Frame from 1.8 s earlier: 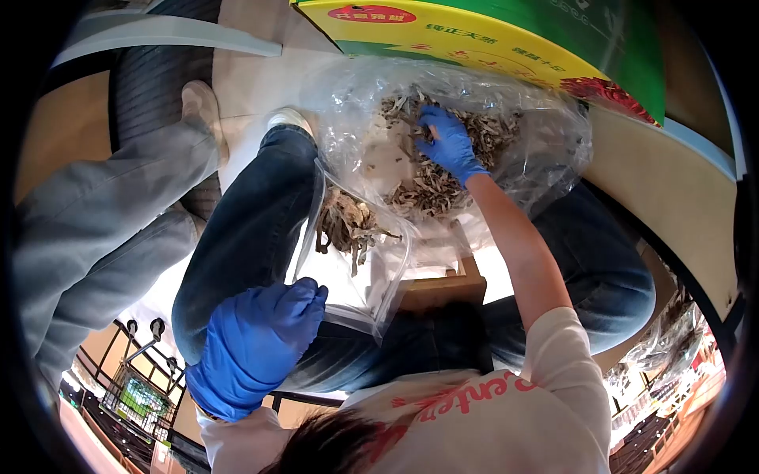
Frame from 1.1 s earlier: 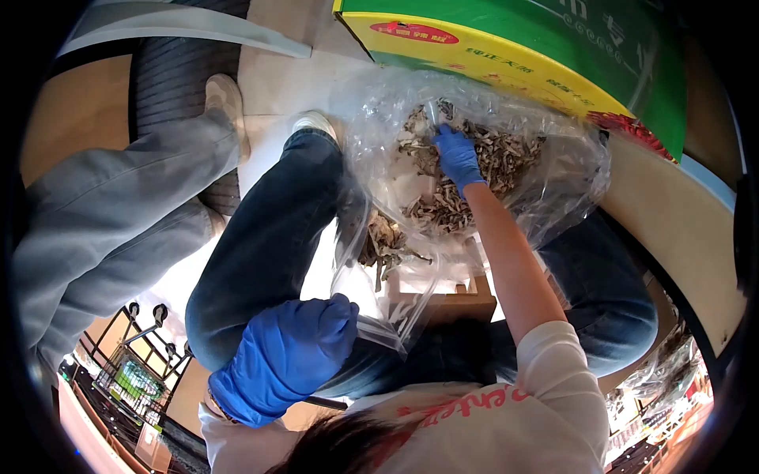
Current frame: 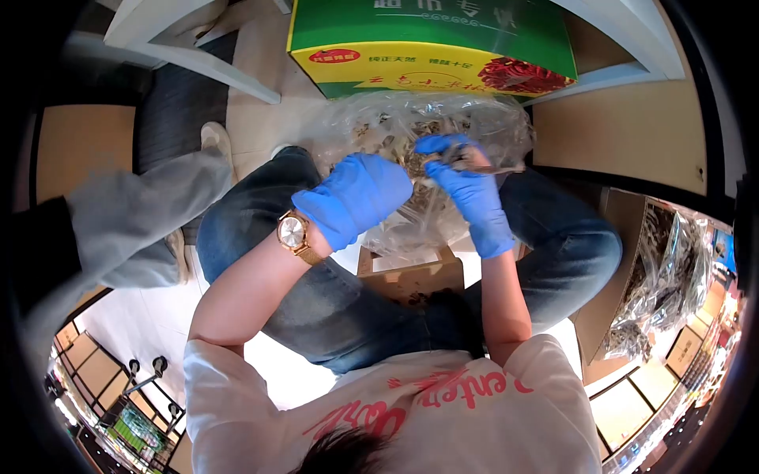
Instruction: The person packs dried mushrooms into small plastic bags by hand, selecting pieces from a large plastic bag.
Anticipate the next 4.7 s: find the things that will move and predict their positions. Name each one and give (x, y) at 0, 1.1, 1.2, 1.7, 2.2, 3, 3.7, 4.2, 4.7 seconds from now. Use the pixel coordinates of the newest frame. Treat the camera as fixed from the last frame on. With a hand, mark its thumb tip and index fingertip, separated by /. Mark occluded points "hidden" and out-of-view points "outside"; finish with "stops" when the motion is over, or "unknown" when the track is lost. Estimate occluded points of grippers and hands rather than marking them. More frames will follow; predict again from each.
small clear zip bag of dried mushrooms: (401, 204) (336, 165) (338, 165) (345, 157) (382, 176) (392, 191) (355, 177) (355, 171) (347, 169)
bunch of dried mushrooms: hidden hidden hidden (411, 165) (455, 154) hidden hidden hidden hidden
left hand: (382, 193)/(383, 191) (300, 201)/(306, 198) (303, 203)/(310, 197) (305, 199)/(317, 190) (342, 197)/(344, 196) (355, 201)/(358, 202) (319, 221)/(324, 215) (326, 215)/(319, 215) (324, 211)/(316, 212)
right hand: (430, 162)/(432, 142) (404, 197)/(399, 175) (400, 201)/(392, 174) (406, 169)/(407, 162) (447, 156)/(453, 145) (449, 166)/(440, 140) (429, 167)/(438, 165) (431, 157)/(440, 154) (404, 145)/(411, 132)

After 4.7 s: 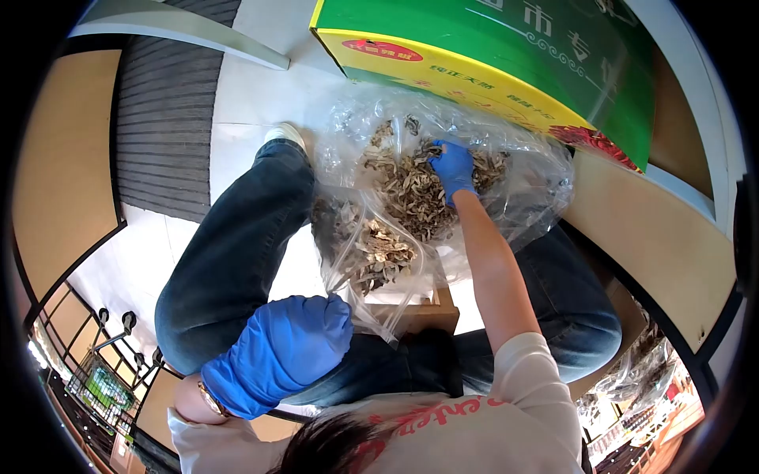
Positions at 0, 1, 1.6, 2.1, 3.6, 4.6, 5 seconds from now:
small clear zip bag of dried mushrooms: (374, 258) (394, 289) (350, 282) (334, 282) (355, 301) (428, 345) (421, 331)
bunch of dried mushrooms: (432, 152) (436, 301) hidden hidden hidden hidden hidden
bunch of dried mushrooms: hidden hidden hidden (399, 170) (453, 189) hidden hidden
left hand: (337, 318)/(328, 321) (355, 315)/(361, 309) (325, 339)/(323, 335) (317, 356)/(309, 342) (348, 367)/(344, 364) (399, 362)/(391, 362) (361, 374)/(365, 372)
right hand: (428, 159)/(439, 144) (436, 311)/(441, 285) (429, 165)/(422, 150) (402, 169)/(397, 160) (433, 189)/(441, 178) (457, 372)/(452, 352) (491, 252)/(487, 244)

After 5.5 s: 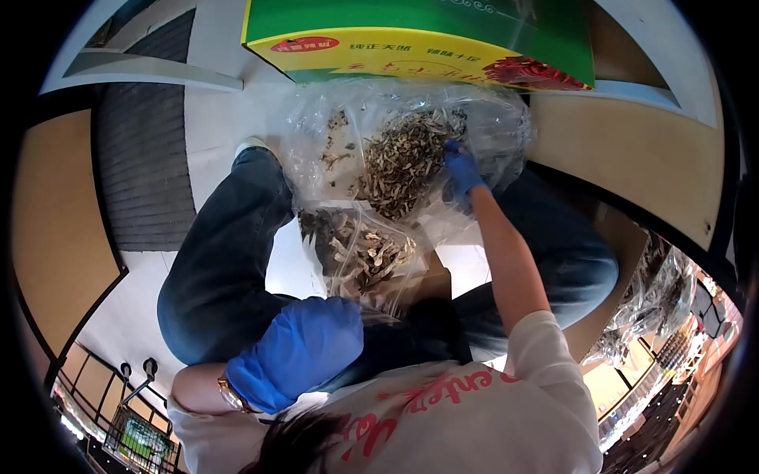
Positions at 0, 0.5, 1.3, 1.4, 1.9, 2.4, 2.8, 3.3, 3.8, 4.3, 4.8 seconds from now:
small clear zip bag of dried mushrooms: (365, 252) (361, 247) (358, 247) (355, 244) (350, 243) (334, 239) (325, 254) (334, 253) (352, 254) (361, 247) (362, 250)
bunch of dried mushrooms: hidden hidden hidden hidden hidden (379, 154) (424, 174) (442, 200) hidden hidden hidden
left hand: (338, 327)/(334, 326) (339, 318)/(331, 319) (333, 323)/(327, 320) (334, 323)/(327, 319) (336, 318)/(327, 315) (343, 320)/(335, 311) (349, 302)/(340, 302) (352, 300)/(343, 303) (339, 310)/(337, 306) (338, 307)/(338, 302) (338, 308)/(333, 307)
right hand: (439, 154)/(440, 146) (412, 124)/(418, 115) (409, 167)/(416, 152) (398, 167)/(404, 153) (368, 158)/(370, 145) (377, 159)/(376, 149) (408, 175)/(411, 170) (442, 205)/(445, 194) (428, 201)/(421, 188) (394, 201)/(396, 196) (405, 198)/(404, 180)

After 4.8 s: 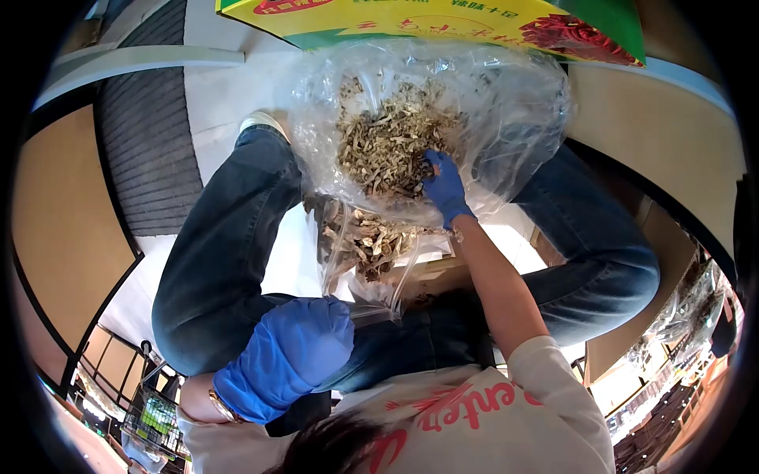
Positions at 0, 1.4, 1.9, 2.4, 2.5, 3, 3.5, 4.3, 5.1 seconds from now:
small clear zip bag of dried mushrooms: (370, 249) (372, 243) (363, 244) (356, 246) (354, 245) (352, 244) (343, 245) (341, 258) (375, 304)
bunch of dried mushrooms: hidden hidden hidden hidden hidden hidden (381, 107) (440, 140) (386, 307)
left hand: (340, 319)/(333, 318) (337, 316)/(328, 294) (327, 319)/(322, 296) (333, 315)/(328, 298) (332, 315)/(328, 299) (332, 314)/(328, 299) (329, 314)/(325, 300) (329, 328)/(324, 317) (330, 330)/(330, 328)
right hand: (429, 174)/(428, 154) (442, 120)/(448, 105) (431, 114)/(441, 113) (427, 107)/(433, 101) (429, 109)/(433, 100) (422, 118)/(427, 103) (378, 116)/(380, 105) (438, 126)/(432, 133) (372, 334)/(354, 283)

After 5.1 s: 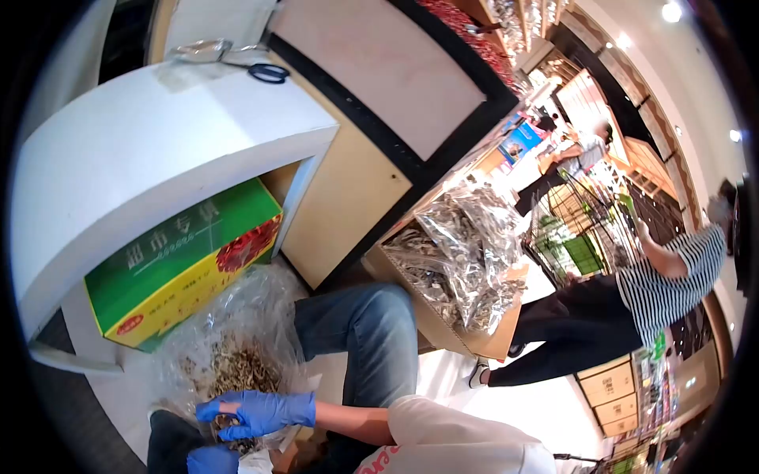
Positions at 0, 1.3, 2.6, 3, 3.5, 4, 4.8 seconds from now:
small clear zip bag of dried mushrooms: (237, 436) (233, 426) (223, 424) (226, 426) (220, 426) (221, 428) (216, 447)
left hand: (229, 460)/(229, 460) (232, 468)/(234, 472) (235, 466)/(224, 457) (236, 469)/(225, 458) (223, 462)/(215, 457) (227, 467)/(221, 465) outside
right hand: (226, 435)/(204, 416) (249, 390)/(248, 386) (267, 325)/(266, 320) (254, 345)/(254, 336) (258, 299)/(262, 295) (225, 358)/(215, 347) (230, 291)/(225, 287)

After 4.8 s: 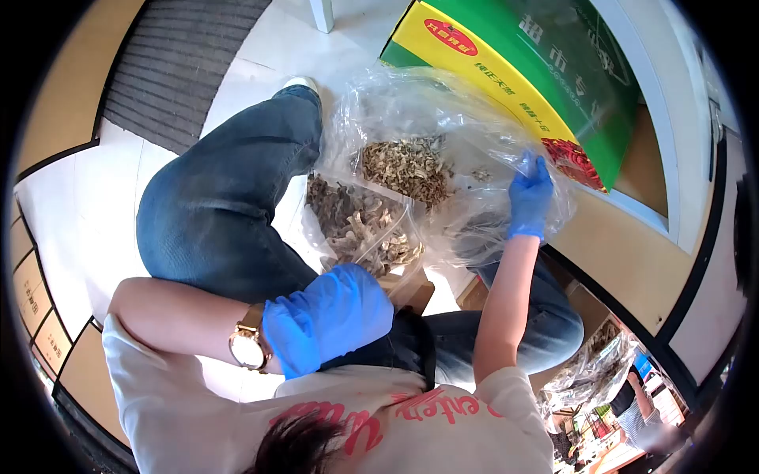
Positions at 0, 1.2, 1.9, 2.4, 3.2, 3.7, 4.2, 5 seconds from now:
small clear zip bag of dried mushrooms: (368, 231) (323, 218) (316, 204) (315, 209) (402, 216) (516, 253) (480, 240) (418, 165)
large clear plastic bag of dried mushrooms: (439, 166) (464, 152) (464, 152) (464, 152) (464, 152) (464, 152) (464, 152) (447, 182)
left hand: (347, 311)/(342, 305) (327, 313)/(317, 304) (331, 296)/(315, 286) (350, 299)/(337, 296) (437, 279)/(432, 272) (468, 263)/(466, 259) (453, 204)/(460, 199) (394, 130)/(394, 119)
right hand: (532, 162)/(532, 152) (342, 154)/(333, 143) (357, 148)/(351, 129) (366, 143)/(361, 121) (497, 227)/(508, 208) (557, 260)/(563, 237) (565, 250)/(567, 229) (357, 242)/(358, 231)

